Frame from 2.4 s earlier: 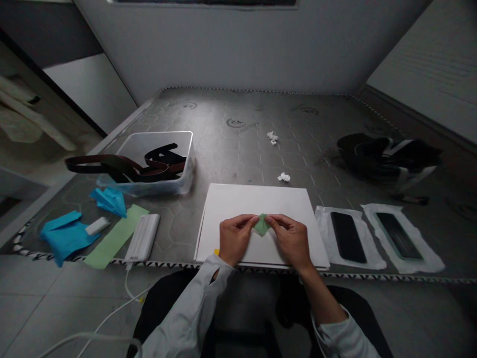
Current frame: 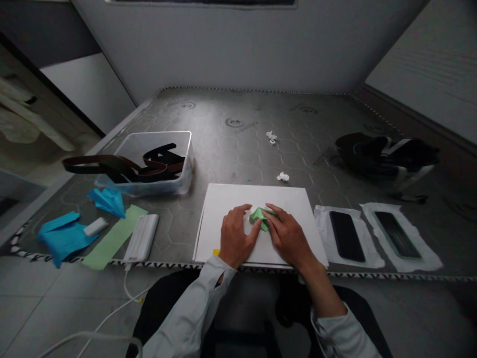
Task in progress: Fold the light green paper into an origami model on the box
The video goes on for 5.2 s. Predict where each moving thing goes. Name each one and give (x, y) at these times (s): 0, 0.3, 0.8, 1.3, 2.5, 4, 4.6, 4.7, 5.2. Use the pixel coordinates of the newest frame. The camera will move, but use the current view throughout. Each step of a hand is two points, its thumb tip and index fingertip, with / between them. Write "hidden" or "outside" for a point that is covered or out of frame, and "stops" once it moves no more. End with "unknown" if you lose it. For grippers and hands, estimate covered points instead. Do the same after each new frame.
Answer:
light green origami paper: (259, 218) (261, 218) (261, 215) (259, 214) (252, 217) (268, 214) (280, 205) stops
left hand: (258, 220)/(253, 209) (255, 219)/(257, 214) (255, 220)/(257, 219) (255, 224)/(261, 212) (259, 219)/(254, 220) (248, 210)/(247, 208) (250, 214)/(249, 205) (251, 215)/(251, 207) (245, 220)/(247, 224)
right hand: (269, 222)/(259, 211) (269, 220)/(261, 211) (269, 221)/(265, 217) (265, 224)/(262, 209) (267, 221)/(263, 219) (290, 205)/(285, 218) (304, 203)/(304, 200) (312, 203)/(312, 200) (296, 208)/(298, 198)

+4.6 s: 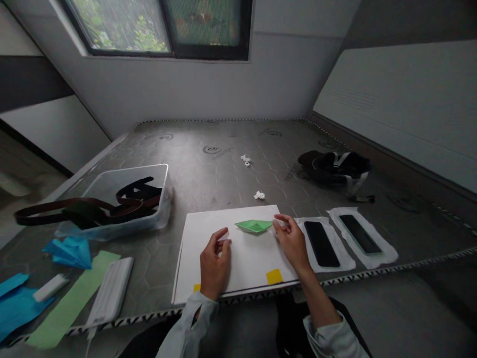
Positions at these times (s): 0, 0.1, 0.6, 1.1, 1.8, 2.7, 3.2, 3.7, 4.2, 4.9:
light green origami paper: (254, 227) (254, 227) (255, 224) (252, 226) (256, 221) (232, 303) (220, 327) (216, 325) (222, 315) (232, 326)
left hand: (228, 240)/(227, 230) (229, 241)/(229, 231) (224, 247)/(227, 250) (189, 272)/(185, 258) (195, 278)/(199, 262) (222, 315)/(233, 306) (206, 326)/(208, 303) (199, 309)/(209, 308) (208, 315)/(218, 292) (216, 316)/(229, 297)
right hand: (274, 221)/(276, 217) (281, 219)/(282, 215) (269, 226)/(269, 216) (260, 224)/(260, 226) (256, 230)/(257, 221) (229, 317)/(225, 315) (229, 322)/(238, 330) (226, 336)/(251, 327) (241, 316)/(239, 308) (236, 328)/(233, 307)

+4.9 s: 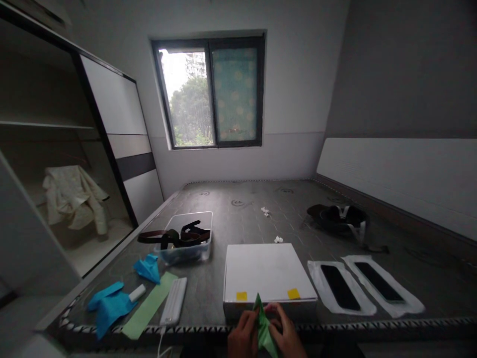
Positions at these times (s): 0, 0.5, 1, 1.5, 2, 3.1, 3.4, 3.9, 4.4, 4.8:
light green origami paper: (264, 327) (261, 324) (263, 325) (261, 321) (262, 322) (262, 313) (258, 317) (255, 315) (258, 316) (259, 311)
left hand: (250, 326)/(260, 310) (255, 321)/(258, 312) (256, 321)/(258, 311) (252, 313)/(255, 313) (254, 314)/(254, 320) (235, 302)/(234, 306) (226, 300)/(225, 305) (223, 300)/(222, 305) (217, 305)/(217, 311) (226, 305)/(223, 306)
right hand: (267, 322)/(264, 311) (262, 319)/(259, 320) (263, 318)/(264, 324) (265, 314)/(266, 319) (264, 316)/(264, 321) (286, 296)/(280, 301) (277, 310)/(276, 290) (276, 303)/(279, 307) (297, 293)/(290, 296) (276, 305)/(275, 306)

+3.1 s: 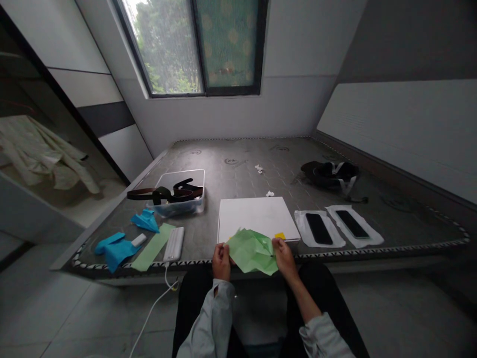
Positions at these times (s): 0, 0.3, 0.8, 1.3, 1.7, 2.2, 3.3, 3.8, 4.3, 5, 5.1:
light green origami paper: (252, 251) (248, 254) (245, 252) (248, 252) (249, 249) (258, 263) (254, 256) (252, 245) (251, 237) (262, 241) (261, 243)
left hand: (228, 244)/(227, 247) (220, 243)/(220, 246) (217, 243)/(217, 246) (212, 246)/(212, 250) (220, 247)/(217, 247) (237, 249)/(239, 253) (231, 245)/(227, 241) (240, 252)/(236, 247) (236, 246)/(227, 241) (249, 254)/(240, 242) (249, 254)/(245, 249)
right hand: (274, 239)/(268, 241) (265, 249)/(265, 234) (265, 244)/(266, 246) (284, 236)/(277, 238) (264, 245)/(263, 245) (273, 248)/(269, 245) (273, 249)/(271, 246) (275, 243)/(275, 247) (275, 241)/(278, 235) (261, 246)/(259, 240) (258, 247)/(258, 241)

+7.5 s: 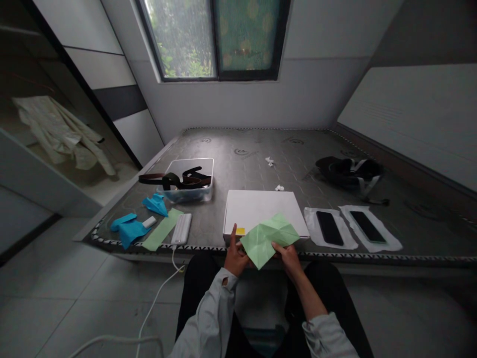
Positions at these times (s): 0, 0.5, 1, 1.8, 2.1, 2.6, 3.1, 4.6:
left hand: (255, 252)/(236, 225) (252, 245)/(250, 244) (255, 247)/(253, 241) (245, 238)/(245, 231) (251, 242)/(252, 241) (248, 240)/(250, 237) (260, 252)/(258, 239) (258, 251)/(258, 245)
right hand: (271, 242)/(271, 239) (269, 244)/(267, 239) (262, 249)/(264, 243) (273, 238)/(266, 240) (272, 237)/(265, 240) (279, 234)/(273, 236) (273, 236)/(267, 237) (268, 250)/(266, 251)

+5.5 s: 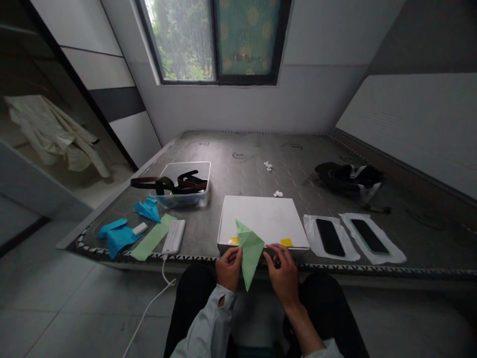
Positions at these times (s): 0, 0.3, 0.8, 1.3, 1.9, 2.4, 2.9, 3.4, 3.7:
left hand: (243, 250)/(244, 251) (250, 252)/(249, 252) (252, 253)/(250, 253) (255, 261)/(252, 263) (253, 260)/(253, 260) (251, 255)/(251, 258) (255, 258)/(252, 256) (252, 259)/(250, 256) (252, 260)/(249, 257)
right hand: (266, 253)/(267, 246) (250, 261)/(250, 247) (250, 263)/(251, 244) (253, 272)/(253, 250) (256, 269)/(251, 251) (254, 266)/(252, 246) (257, 264)/(253, 245) (256, 267)/(252, 248) (256, 268)/(251, 250)

